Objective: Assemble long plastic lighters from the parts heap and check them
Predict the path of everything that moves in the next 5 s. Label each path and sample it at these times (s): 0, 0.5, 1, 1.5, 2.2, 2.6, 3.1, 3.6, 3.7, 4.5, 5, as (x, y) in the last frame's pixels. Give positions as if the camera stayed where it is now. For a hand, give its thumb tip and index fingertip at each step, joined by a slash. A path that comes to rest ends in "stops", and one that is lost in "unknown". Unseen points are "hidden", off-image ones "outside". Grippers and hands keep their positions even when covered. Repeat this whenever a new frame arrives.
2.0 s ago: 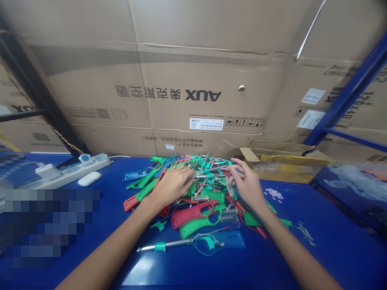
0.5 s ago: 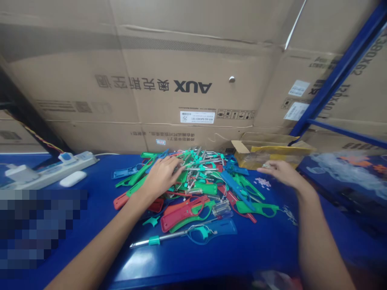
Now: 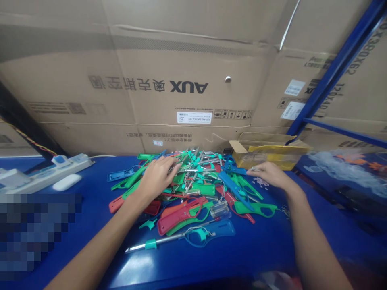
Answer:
clear lighter fuel tank: (255, 171) (236, 174) (232, 172) (229, 172) (208, 185) (200, 181) (198, 180) (199, 185) (199, 182) (204, 177) (204, 179)
tiny pink plastic ring: hidden hidden hidden hidden hidden hidden (259, 176) (228, 174) (219, 177) (210, 176) (210, 178)
left hand: (180, 165)/(179, 166) (178, 167)/(179, 170) (182, 166)/(182, 168) (210, 209)/(207, 205) (212, 197)/(205, 194) (205, 184)/(204, 188) (203, 184)/(201, 188) (204, 188)/(198, 188) (203, 186)/(198, 185) (202, 181)/(202, 176) (201, 182)/(204, 175)
right hand: (244, 172)/(259, 180) (225, 179)/(227, 178) (223, 175)/(226, 172) (221, 174)/(223, 171) (210, 187)/(208, 187) (239, 174)/(238, 173) (249, 182)/(254, 183) (223, 173)/(228, 177) (217, 176)/(221, 179) (210, 177)/(210, 179) (209, 178)/(209, 182)

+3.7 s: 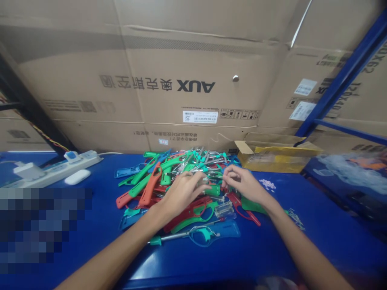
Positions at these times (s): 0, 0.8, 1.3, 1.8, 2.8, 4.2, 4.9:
clear lighter fuel tank: (204, 181) (209, 177) (209, 178) (210, 179) (212, 179) (211, 182) (213, 178)
tiny pink plastic ring: (224, 177) (215, 176) (215, 178) (216, 178) (218, 179) (219, 181) hidden
left hand: (208, 185)/(203, 184) (207, 180)/(207, 176) (206, 181)/(209, 175) (208, 183)/(209, 176) (205, 181)/(212, 173) (205, 182)/(215, 176) (208, 183)/(211, 175)
right hand: (222, 176)/(226, 179) (216, 177)/(215, 179) (215, 177)/(214, 182) (217, 178)/(216, 184) (219, 179)/(218, 184) (220, 180)/(220, 185) (214, 182)/(209, 173)

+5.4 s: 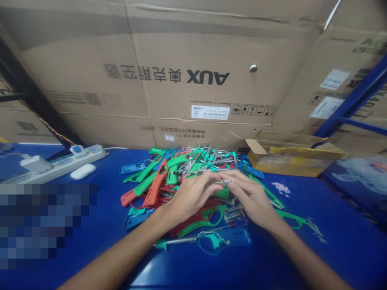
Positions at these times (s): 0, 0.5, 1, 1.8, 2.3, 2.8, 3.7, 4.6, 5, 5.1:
clear lighter fuel tank: (223, 183) (224, 182) (225, 178) (230, 178) (269, 206) (252, 225) (249, 231) (246, 238) (244, 241) (243, 240)
open blue lighter body with metal tube: (212, 240) (212, 240) (212, 240) (212, 240) (212, 240) (212, 240) (212, 240) (222, 257) stops
left hand: (220, 186)/(220, 183) (219, 188)/(221, 182) (218, 184)/(220, 178) (221, 183)/(227, 173) (230, 220)/(224, 220) (225, 237)/(221, 231) (214, 239)/(219, 241) (220, 246)/(224, 244) stops
right hand: (228, 184)/(215, 175) (228, 183)/(220, 175) (224, 194)/(221, 170) (229, 185)/(227, 180) (266, 216)/(261, 210) (249, 229)/(245, 225) (250, 236)/(243, 228) (238, 236)/(235, 233) (238, 241)/(235, 238) (237, 242)/(234, 238)

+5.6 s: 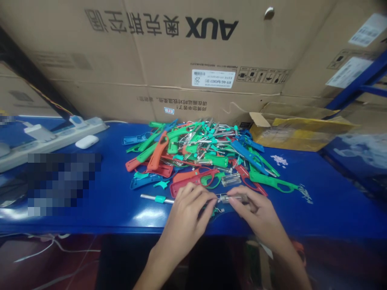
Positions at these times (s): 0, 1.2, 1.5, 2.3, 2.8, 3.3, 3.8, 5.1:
open blue lighter body with metal tube: (215, 210) (212, 213) (213, 214) (209, 211) (205, 213) (202, 210) (205, 207) (205, 204)
left hand: (215, 202)/(219, 203) (214, 203)/(218, 206) (214, 204)/(219, 206) (208, 205)/(213, 191) (190, 211)/(190, 203) (187, 205)/(188, 204) (188, 205)/(193, 204) (180, 206)/(195, 204)
right hand: (230, 198)/(227, 197) (226, 202)/(224, 200) (225, 204)/(221, 203) (228, 201)/(225, 195) (227, 201)/(225, 198) (226, 200)/(224, 197) (229, 196)/(227, 194) (227, 195)/(225, 194)

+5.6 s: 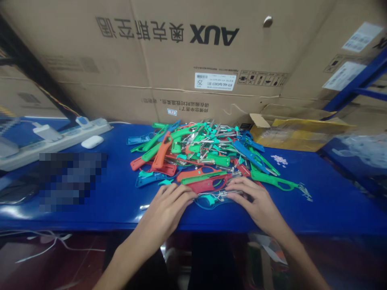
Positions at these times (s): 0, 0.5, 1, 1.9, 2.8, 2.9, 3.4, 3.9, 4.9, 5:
clear lighter fuel tank: (235, 195) (234, 201) (230, 199) (229, 199) (230, 200) (229, 200) (229, 200) (227, 202) (228, 199) (227, 198)
left hand: (189, 201)/(198, 199) (188, 199)/(198, 196) (187, 199)/(197, 198) (188, 200)/(197, 198) (189, 200)/(197, 199) (189, 200)/(197, 199) (189, 200)/(197, 199) (189, 201)/(197, 199) (186, 202)/(205, 195) (186, 202)/(205, 195)
right hand: (228, 193)/(225, 194) (228, 202)/(225, 202) (229, 203)/(224, 199) (233, 201)/(224, 201) (233, 204)/(225, 207) (234, 202)/(225, 207) (233, 204)/(222, 201) (227, 213)/(216, 202) (226, 207)/(209, 195) (226, 208)/(208, 197)

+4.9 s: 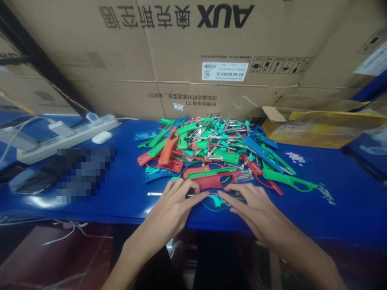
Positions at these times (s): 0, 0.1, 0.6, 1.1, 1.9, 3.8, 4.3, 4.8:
clear lighter fuel tank: (237, 198) (237, 198) (235, 199) (234, 197) (235, 199) (241, 208) stops
blue lighter shell half: (255, 147) (255, 147) (255, 147) (255, 147) (255, 147) (255, 147) (254, 143) (273, 128)
left hand: (193, 200)/(212, 193) (192, 200)/(212, 193) (186, 199)/(213, 189) (184, 200)/(209, 191) (187, 200)/(204, 196) (186, 197)/(194, 195) unknown
right hand: (235, 207)/(217, 193) (234, 207)/(215, 195) (229, 208)/(214, 197) stops

